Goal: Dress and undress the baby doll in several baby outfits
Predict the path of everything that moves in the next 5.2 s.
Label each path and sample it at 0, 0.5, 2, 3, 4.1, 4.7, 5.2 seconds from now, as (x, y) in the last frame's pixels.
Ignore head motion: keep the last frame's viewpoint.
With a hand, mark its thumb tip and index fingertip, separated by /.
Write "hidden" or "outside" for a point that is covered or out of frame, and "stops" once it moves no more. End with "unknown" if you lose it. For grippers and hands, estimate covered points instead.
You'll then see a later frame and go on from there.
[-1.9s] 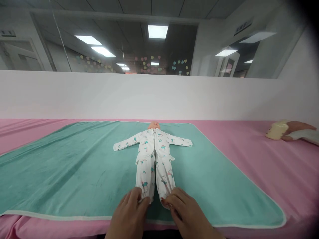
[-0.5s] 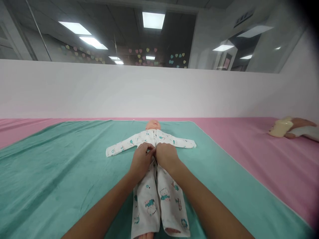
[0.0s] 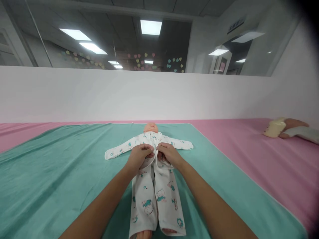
left hand: (154, 148)/(154, 151) (153, 150)/(152, 153) (151, 151)/(152, 153) (154, 156)/(153, 153) (151, 153)/(152, 150) stops
right hand: (158, 147)/(159, 152) (154, 149)/(154, 156) (154, 154)/(154, 151) (158, 154)/(153, 151) (154, 152)/(155, 151) (154, 153)/(155, 151) (154, 155)/(154, 152)

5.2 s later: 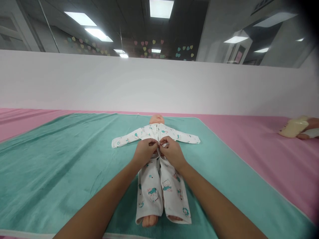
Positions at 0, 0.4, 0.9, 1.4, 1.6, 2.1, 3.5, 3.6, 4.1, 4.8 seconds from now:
left hand: (157, 144)/(159, 146) (156, 143)/(157, 144) (157, 141)/(157, 141) (157, 142)/(157, 142) (157, 142)/(157, 142) (155, 142)/(155, 141) (155, 132)/(155, 134) (157, 130)/(156, 131) (160, 127)/(158, 130) (160, 130)/(158, 131)

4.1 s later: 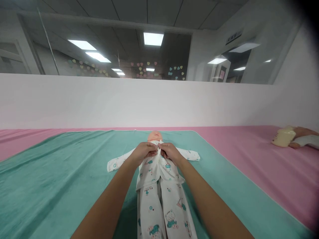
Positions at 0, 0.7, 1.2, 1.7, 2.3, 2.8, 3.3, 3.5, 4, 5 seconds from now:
left hand: (159, 147)/(158, 151) (160, 150)/(158, 150) (159, 151)/(157, 152) (158, 152)/(156, 153) (158, 153)/(156, 154) (158, 152)/(155, 153) (160, 150)/(154, 151) (157, 150)/(155, 150) (156, 150)/(154, 148) (155, 153)/(154, 150)
right hand: (159, 144)/(161, 152) (161, 152)/(161, 152) (161, 153)/(161, 152) (162, 151)/(161, 151) (162, 151)/(160, 151) (160, 152)/(158, 151) (161, 151)/(158, 151) (160, 151)/(158, 150) (159, 152)/(159, 152) (158, 155)/(159, 156)

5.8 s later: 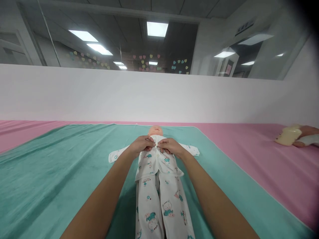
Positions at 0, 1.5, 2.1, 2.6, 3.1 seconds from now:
left hand: (157, 144)/(153, 144) (157, 134)/(155, 137) stops
right hand: (159, 146)/(159, 149) (159, 135)/(158, 139) (157, 133)/(158, 136) (156, 137)/(157, 137) (156, 139)/(156, 137)

